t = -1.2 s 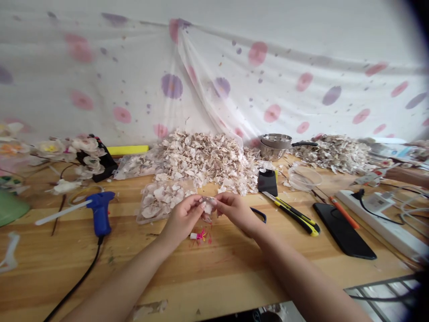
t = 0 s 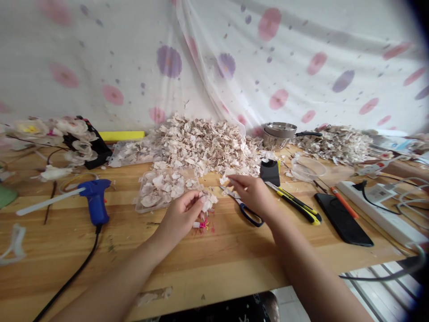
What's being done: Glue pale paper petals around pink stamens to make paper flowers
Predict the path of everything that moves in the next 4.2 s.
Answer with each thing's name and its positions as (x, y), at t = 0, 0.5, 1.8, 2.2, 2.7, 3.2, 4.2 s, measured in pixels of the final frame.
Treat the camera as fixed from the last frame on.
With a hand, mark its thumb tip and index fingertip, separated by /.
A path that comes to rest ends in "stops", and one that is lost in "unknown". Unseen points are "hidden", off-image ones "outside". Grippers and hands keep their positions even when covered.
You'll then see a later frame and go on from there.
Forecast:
blue-handled scissors: (244, 207) (244, 203) (215, 249) (213, 248) (223, 246) (228, 245) (257, 255)
pale paper petal: (207, 201) (197, 189) (203, 196) (203, 199) (205, 202) (211, 204) (216, 224)
left hand: (206, 197)/(205, 205) (194, 187)/(195, 191) (197, 196)/(200, 201) (199, 200)/(202, 211) (201, 202)/(202, 211) (206, 204)/(206, 215) (216, 218)/(217, 230)
right hand: (233, 184)/(225, 180) (251, 211)/(250, 203) (207, 265)/(208, 250) (207, 254)/(208, 247) (219, 256)/(218, 247) (224, 255)/(224, 249) (252, 265)/(258, 265)

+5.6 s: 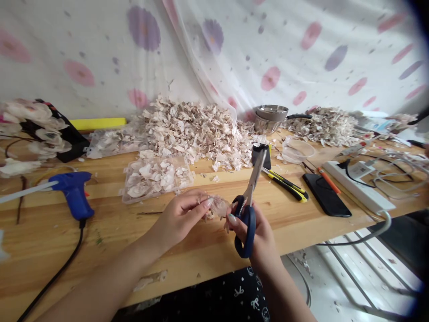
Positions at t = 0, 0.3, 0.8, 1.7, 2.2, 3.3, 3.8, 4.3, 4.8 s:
blue-handled scissors: (247, 204) (249, 207) (230, 236) (239, 232) (245, 234) (256, 238) (258, 209) (245, 192) (236, 188)
pale paper petal: (220, 207) (209, 196) (205, 193) (209, 197) (210, 201) (212, 208) (216, 205) (220, 205) (219, 209)
left hand: (210, 201)/(206, 222) (200, 196)/(200, 214) (195, 197)/(198, 209) (197, 200)/(206, 202) (199, 202)/(209, 201) (203, 206)/(211, 213) (205, 207)/(212, 214) (201, 205)/(206, 221) (210, 214)/(213, 225)
right hand: (228, 215)/(236, 209) (245, 221)/(237, 211) (239, 275)/(226, 244) (233, 255)/(238, 241) (239, 258)/(246, 245) (248, 263)/(262, 249) (244, 216)/(249, 216) (222, 206)/(238, 200) (221, 207)/(233, 197)

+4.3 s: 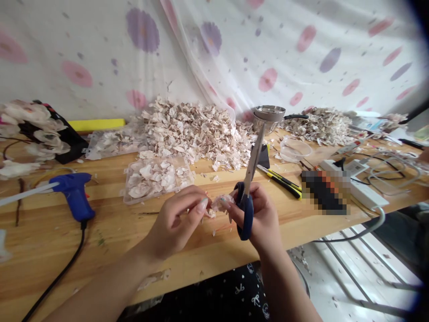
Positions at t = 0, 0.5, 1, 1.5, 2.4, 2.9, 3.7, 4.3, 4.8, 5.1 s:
blue-handled scissors: (247, 190) (238, 187) (234, 229) (214, 243) (217, 241) (218, 239) (218, 242) (221, 242) (237, 226) (245, 206)
pale paper petal: (223, 203) (221, 207) (194, 179) (196, 182) (198, 184) (196, 184) (194, 185) (195, 187) (195, 189) (211, 208)
left hand: (204, 203)/(209, 218) (213, 212)/(216, 223) (187, 196)/(196, 205) (189, 198)/(195, 202) (190, 198)/(199, 206) (188, 197)/(197, 207) (185, 198)/(194, 207) unknown
right hand: (225, 204)/(239, 198) (223, 205)/(235, 195) (239, 256)/(214, 234) (200, 253)/(196, 247) (197, 250)/(204, 250) (198, 253)/(208, 253) (196, 262)/(209, 259) (203, 257)/(214, 260) (225, 235)/(227, 244) (235, 210)/(230, 218)

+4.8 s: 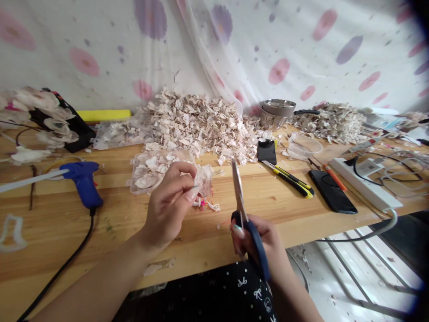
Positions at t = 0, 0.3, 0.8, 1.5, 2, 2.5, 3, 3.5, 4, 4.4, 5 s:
blue-handled scissors: (244, 220) (253, 201) (253, 193) (229, 229) (229, 225) (233, 225) (241, 226) (245, 227) (251, 229) (257, 231) (264, 230)
pale paper petal: (203, 181) (219, 201) (226, 204) (211, 180) (214, 184) (212, 186) (212, 188) (212, 191) (213, 194) stops
left hand: (193, 188)/(198, 203) (209, 200)/(208, 218) (219, 205)/(225, 215) (205, 190)/(212, 200) (209, 192)/(215, 202) (207, 193)/(214, 206) (208, 194)/(212, 210) (208, 194)/(210, 211) (210, 197)/(208, 215) (209, 198)/(208, 217) (208, 198)/(203, 214)
right hand: (232, 228)/(233, 237) (243, 204)/(237, 212) (232, 198)/(236, 202) (219, 249)/(211, 222) (220, 239)/(212, 227) (221, 238)/(219, 232) (230, 243)/(227, 238) (238, 243)/(237, 241) (247, 250)/(247, 249) (253, 251)/(253, 251) (259, 245)/(265, 247)

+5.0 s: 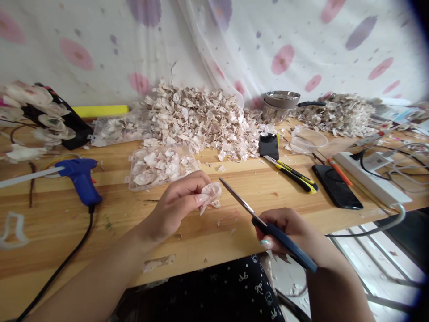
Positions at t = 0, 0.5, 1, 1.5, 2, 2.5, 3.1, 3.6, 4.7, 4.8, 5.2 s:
blue-handled scissors: (265, 227) (267, 217) (252, 229) (256, 231) (261, 230) (271, 231) (277, 231) (280, 231) (270, 194) stops
pale paper petal: (210, 194) (212, 197) (215, 201) (216, 203) (216, 203) (218, 210) (218, 215) (220, 220) (167, 168) (147, 167) (138, 171)
left hand: (206, 195)/(201, 212) (208, 196)/(203, 211) (213, 201)/(206, 216) (210, 204)/(205, 214) (213, 205)/(207, 216) (214, 211)/(206, 218) (217, 216)/(206, 222) (213, 223)/(203, 225) (168, 169)/(164, 182) (146, 167)/(145, 178) (128, 180)/(138, 181)
right hand: (259, 244)/(266, 245) (275, 234)/(246, 227) (261, 257)/(243, 249) (262, 255)/(248, 250) (268, 254)/(255, 249) (280, 259)/(274, 252) (282, 258)/(283, 250) (288, 259)/(288, 250) (262, 191)/(266, 207) stops

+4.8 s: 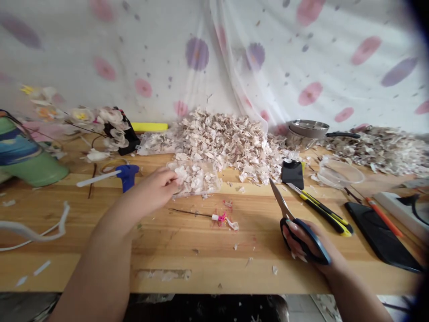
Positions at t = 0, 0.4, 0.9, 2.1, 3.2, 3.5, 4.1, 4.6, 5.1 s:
blue-handled scissors: (294, 225) (294, 226) (297, 226) (298, 227) (291, 219) (279, 219) (280, 223) stops
pale paper petal: (180, 180) (170, 181) (174, 185) (180, 175) hidden hidden hidden hidden hidden
pink stamen on wire stem: (217, 217) (217, 217) (217, 217) (217, 217) (217, 217) (219, 220) (192, 180) (169, 231) (170, 247)
left hand: (180, 180)/(177, 189) (161, 188)/(168, 190) (162, 189)/(173, 186) (179, 174)/(182, 172) (201, 212)/(209, 201) (209, 221)/(213, 223) (196, 192)/(192, 201) (170, 242)/(179, 246) (169, 263)/(181, 257)
right hand: (286, 223)/(288, 240) (287, 225)/(287, 241) (289, 226)/(289, 241) (291, 228)/(290, 244) (286, 224)/(283, 224) (282, 226)/(283, 221) (268, 273)/(266, 238) (218, 230)/(227, 206) (161, 271)/(163, 249)

